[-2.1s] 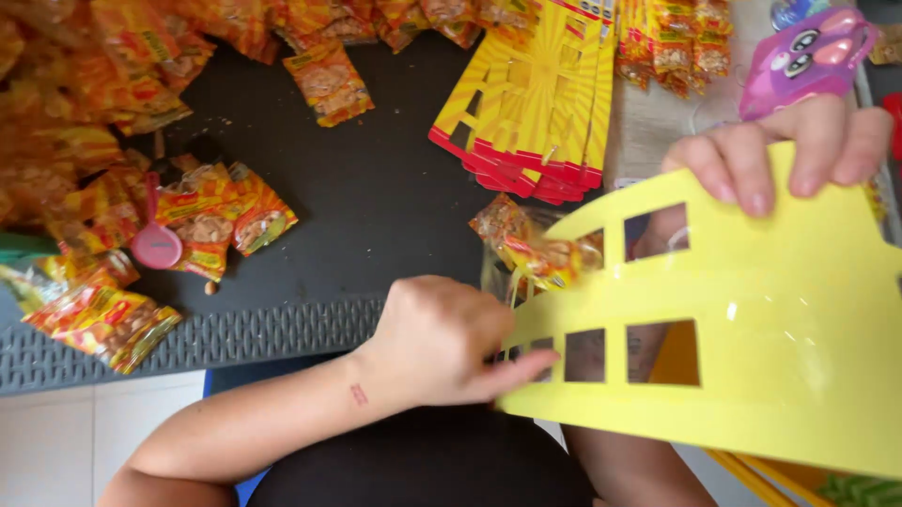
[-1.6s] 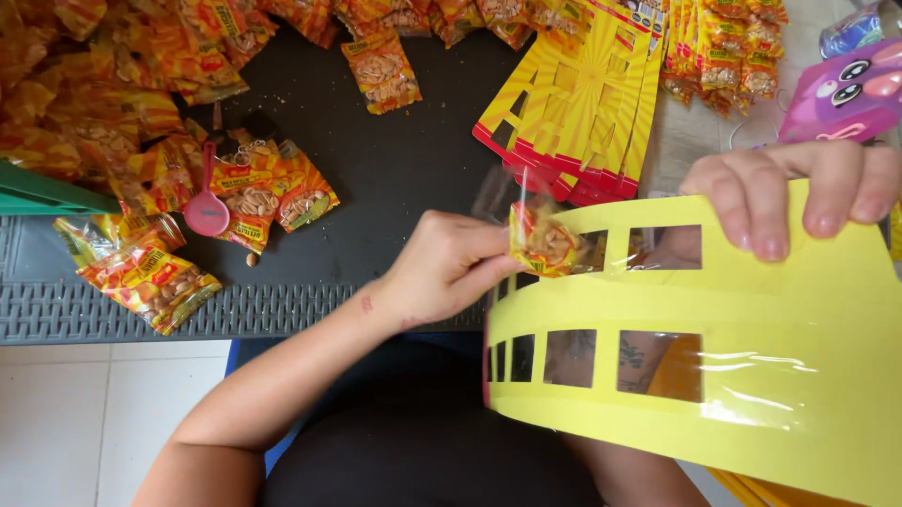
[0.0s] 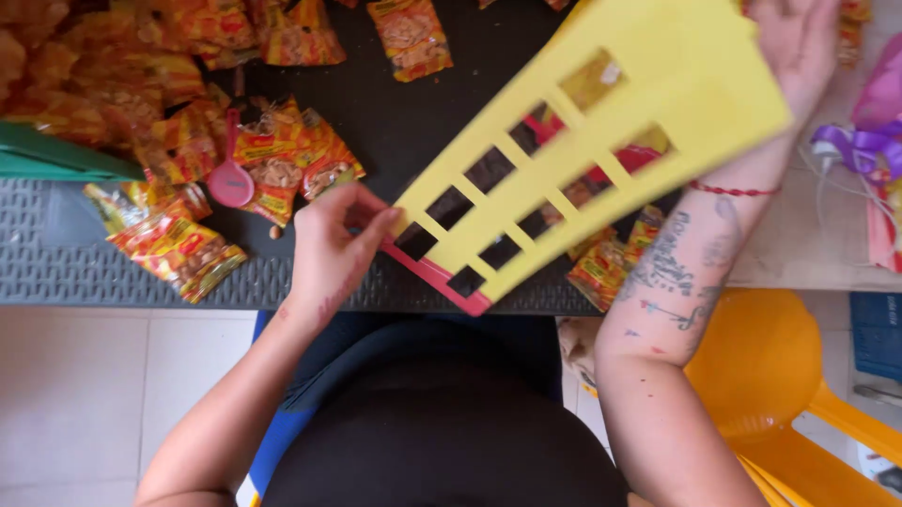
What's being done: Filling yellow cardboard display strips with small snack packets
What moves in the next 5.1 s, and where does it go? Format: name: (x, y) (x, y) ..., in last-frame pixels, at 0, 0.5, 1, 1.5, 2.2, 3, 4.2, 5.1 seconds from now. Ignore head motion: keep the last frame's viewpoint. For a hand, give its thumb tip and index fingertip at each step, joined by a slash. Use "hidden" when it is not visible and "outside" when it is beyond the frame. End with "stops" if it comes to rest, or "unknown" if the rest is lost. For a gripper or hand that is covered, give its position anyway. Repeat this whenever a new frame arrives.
yellow cardboard display strip: (578, 148) (469, 159) (470, 164) (466, 169) (462, 169) (467, 172) (429, 159) (446, 157)
left hand: (402, 213)/(391, 224) (379, 242)/(367, 224) (375, 239)/(356, 215) (342, 270)/(320, 237) (380, 264)/(364, 220) (394, 262)/(374, 209) (362, 259)/(346, 279) (381, 279)/(363, 256)

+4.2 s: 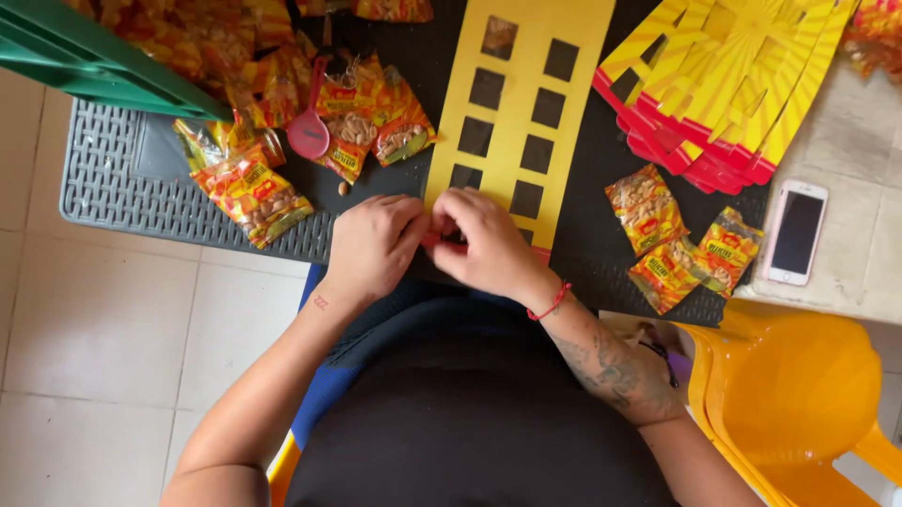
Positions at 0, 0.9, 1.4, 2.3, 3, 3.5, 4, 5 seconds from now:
yellow cardboard display strip: (513, 120) (530, 121) (557, 185) (525, 185) (556, 145) (553, 148) (554, 152) (525, 103)
clear adhesive tape strip: hidden (463, 183) (580, 116) (532, 160) (523, 165) (520, 167) (522, 179) hidden
orange peanut snack packet: (505, 6) (505, 6) (505, 6) (505, 6) hidden hidden hidden outside
left hand: (429, 217)/(410, 234) (442, 241)/(428, 214) (417, 286)/(419, 259) (552, 103)/(587, 81) unknown
right hand: (429, 242)/(439, 227) (466, 194)/(480, 203) (626, 99)/(647, 113) (545, 246)/(538, 223) (524, 263)/(515, 268) (503, 262)/(503, 264) (527, 294)/(500, 286) (566, 252)/(608, 235)

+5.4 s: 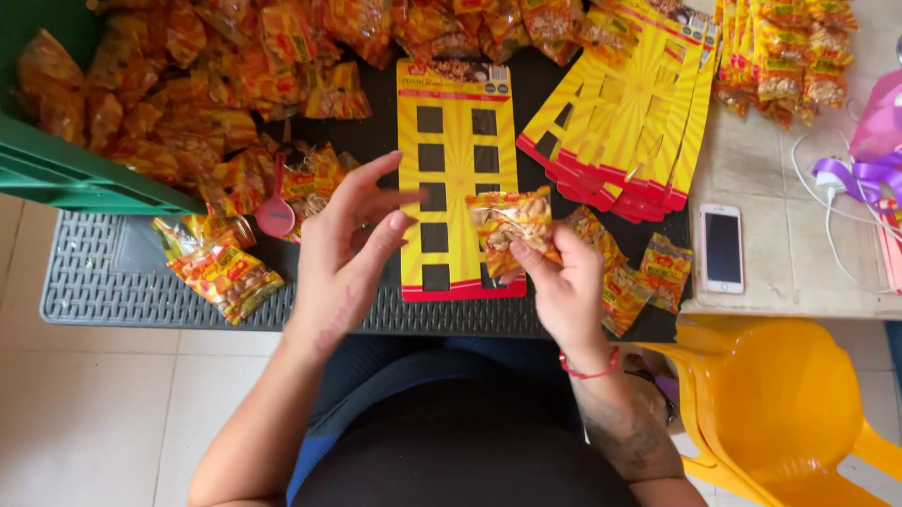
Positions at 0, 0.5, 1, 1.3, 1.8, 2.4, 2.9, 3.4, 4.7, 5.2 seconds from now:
orange peanut snack packet: (513, 232) (475, 245) (481, 276) (426, 326) (412, 298) (429, 285) stops
orange peanut snack packet: hidden hidden hidden hidden hidden hidden (466, 245) (469, 259) (629, 239) (629, 239)
orange peanut snack packet: hidden hidden hidden hidden hidden hidden hidden hidden (372, 58) (429, 267)
left hand: (406, 217)/(401, 157) (442, 233)/(446, 230) (461, 329)/(451, 267) (417, 300)/(418, 298) (357, 225)/(350, 210) (331, 69)/(344, 61) (474, 276)/(446, 247) (477, 273)/(451, 214) (365, 79)/(356, 77) (425, 299)/(404, 292)
right hand: (514, 242)/(514, 227) (491, 287)/(511, 247) (500, 286)/(518, 278) (448, 293)/(474, 267) (395, 335)/(396, 276) (465, 249)/(469, 236) (484, 210)/(493, 218) (498, 258)/(508, 252) (517, 227)/(524, 213) (457, 280)/(473, 256)

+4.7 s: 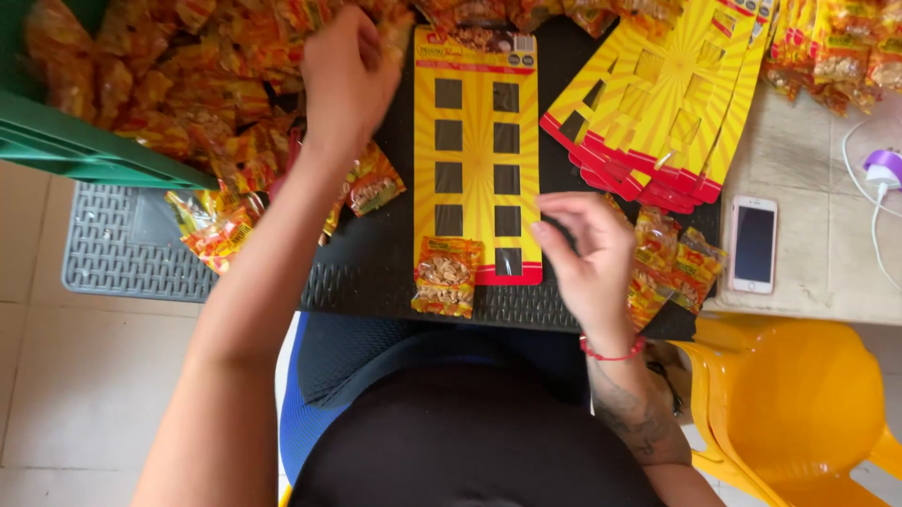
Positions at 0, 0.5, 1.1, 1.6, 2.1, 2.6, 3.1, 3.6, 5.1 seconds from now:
orange peanut snack packet: (392, 35) (445, 261) (446, 254) (441, 225) stops
orange peanut snack packet: hidden hidden hidden hidden (429, 113) (465, 208) (449, 223) (435, 183) (443, 184)
left hand: (385, 56)/(375, 54) (435, 290)/(415, 282) (428, 225)/(424, 227) (384, 38)/outside (448, 98)/(441, 107) (450, 186)/(426, 172) (445, 208)/(439, 178) (415, 103)/(402, 69) (418, 98)/(423, 84)
right hand: (535, 222)/(543, 208) (470, 272)/(487, 248) (460, 221)/(467, 208) (421, 260)/(425, 209) (511, 148)/(501, 118) (478, 234)/(499, 213) (458, 216)/(470, 200) (423, 187)/(429, 158) (473, 112)/(471, 77)

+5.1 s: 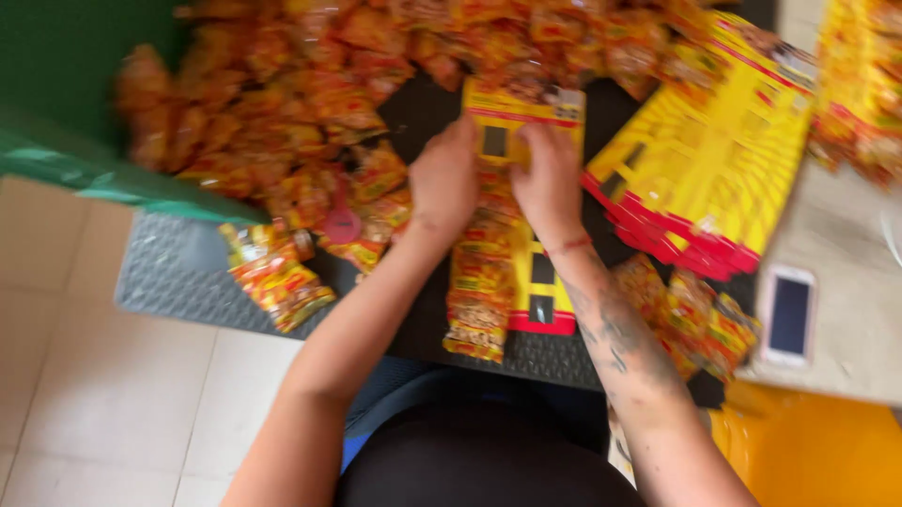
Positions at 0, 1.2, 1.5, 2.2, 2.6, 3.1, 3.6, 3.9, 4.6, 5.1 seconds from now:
orange peanut snack packet: hidden (662, 214) (520, 188) (493, 128) (495, 137) (498, 148) stops
orange peanut snack packet: hidden hidden hidden outside (485, 119) (514, 239) (533, 388) (535, 324) stops
orange peanut snack packet: hidden hidden hidden hidden hidden hidden hidden hidden (382, 66) (532, 292)
left hand: (464, 151)/(471, 139) (439, 158)/(443, 192) (447, 178)/(441, 198) outside (462, 139)/(474, 134) (479, 225)/(484, 211) (535, 346)/(538, 343) (526, 277)/(529, 267) (316, 18)/(326, 26) (533, 248)/(514, 270)
right hand: (516, 166)/(518, 135) (692, 201)/(630, 176) (539, 145)/(530, 139) (479, 144)/(504, 74) (509, 141)/(527, 111) (604, 244)/(599, 185) (556, 353)/(553, 328) (559, 293)/(557, 274) (563, 298)/(566, 278) (567, 266)/(566, 269)

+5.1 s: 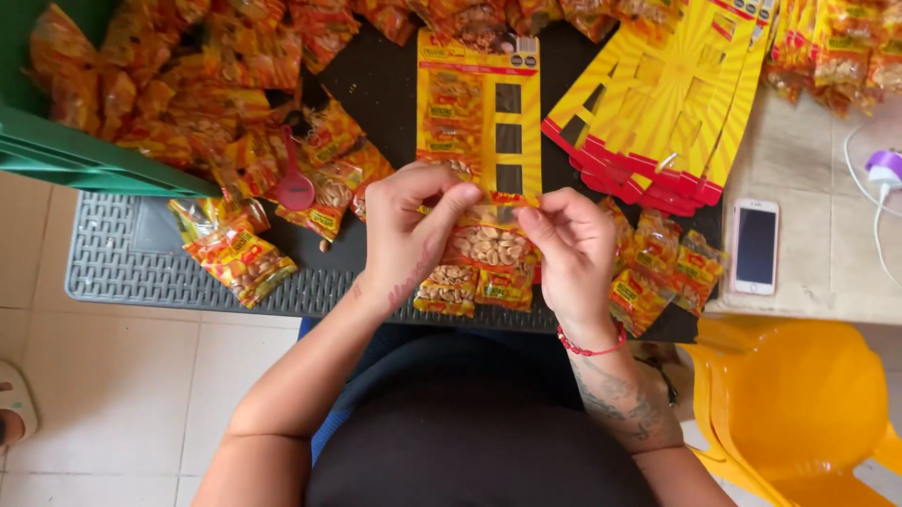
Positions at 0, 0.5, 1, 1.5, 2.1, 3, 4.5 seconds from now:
orange peanut snack packet: (492, 234) (478, 333) hidden hidden hidden hidden hidden
orange peanut snack packet: hidden hidden hidden hidden (399, 48) (512, 264) (506, 227)
left hand: (485, 184)/(470, 212) (518, 235)/(495, 241) (438, 274)/(416, 287) (370, 176)/(356, 172) (368, 2)/(355, 20) (502, 250)/(505, 225) (485, 183)/(501, 173)
right hand: (527, 207)/(526, 210) (505, 239)/(515, 226) (499, 314)/(512, 285) (494, 371)/(469, 340) (534, 293)/(523, 268) (511, 226)/(521, 218) (533, 193)/(541, 183)

